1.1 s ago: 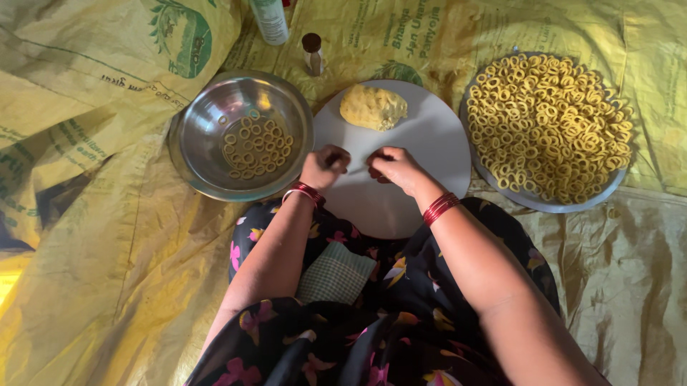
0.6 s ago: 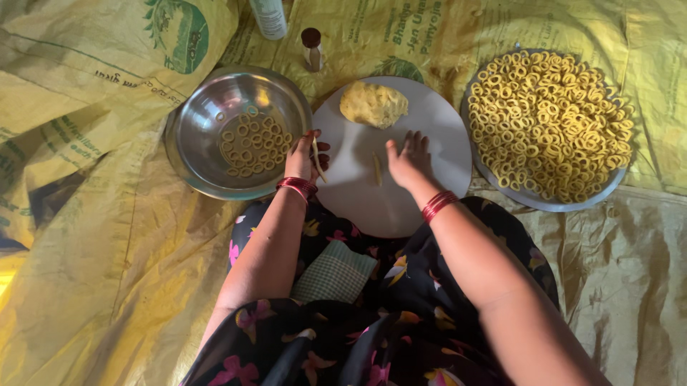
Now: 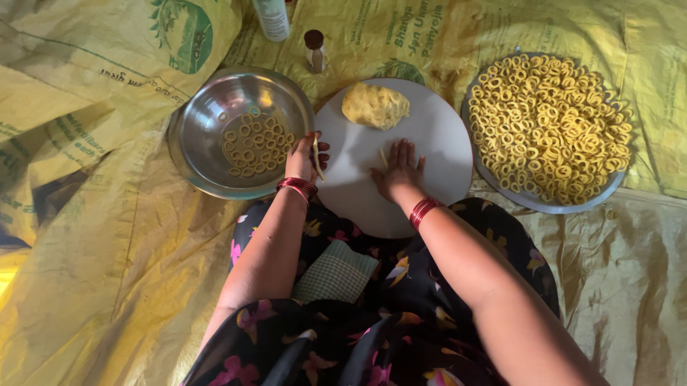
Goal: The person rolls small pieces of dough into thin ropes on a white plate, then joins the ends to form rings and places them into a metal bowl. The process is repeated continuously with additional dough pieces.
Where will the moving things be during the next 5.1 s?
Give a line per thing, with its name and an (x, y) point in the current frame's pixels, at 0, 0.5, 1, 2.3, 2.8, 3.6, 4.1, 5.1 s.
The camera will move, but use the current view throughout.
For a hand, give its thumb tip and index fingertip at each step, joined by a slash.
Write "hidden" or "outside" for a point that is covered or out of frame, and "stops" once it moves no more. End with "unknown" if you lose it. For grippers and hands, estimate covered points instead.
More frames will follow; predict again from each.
thin yellow dough rope: (317, 158) (316, 158) (317, 161) (321, 166) (312, 163) (301, 156) stops
thin yellow dough rope: (384, 161) (374, 159) hidden (380, 154) (365, 159) (382, 156) (380, 155) (350, 165)
left hand: (309, 133)/(320, 135) (311, 134)/(319, 136) (314, 135)/(318, 136) (316, 139)/(316, 135) (308, 133)/(312, 133) (274, 134)/(295, 129) (276, 133)/(292, 133) (282, 133)/(291, 137)
right hand: (370, 169)/(396, 141) (363, 172)/(385, 144) (341, 197)/(362, 164) (368, 172)/(396, 146) (350, 186)/(374, 158) (371, 177)/(399, 148) (373, 175)/(398, 146) (336, 208)/(352, 175)

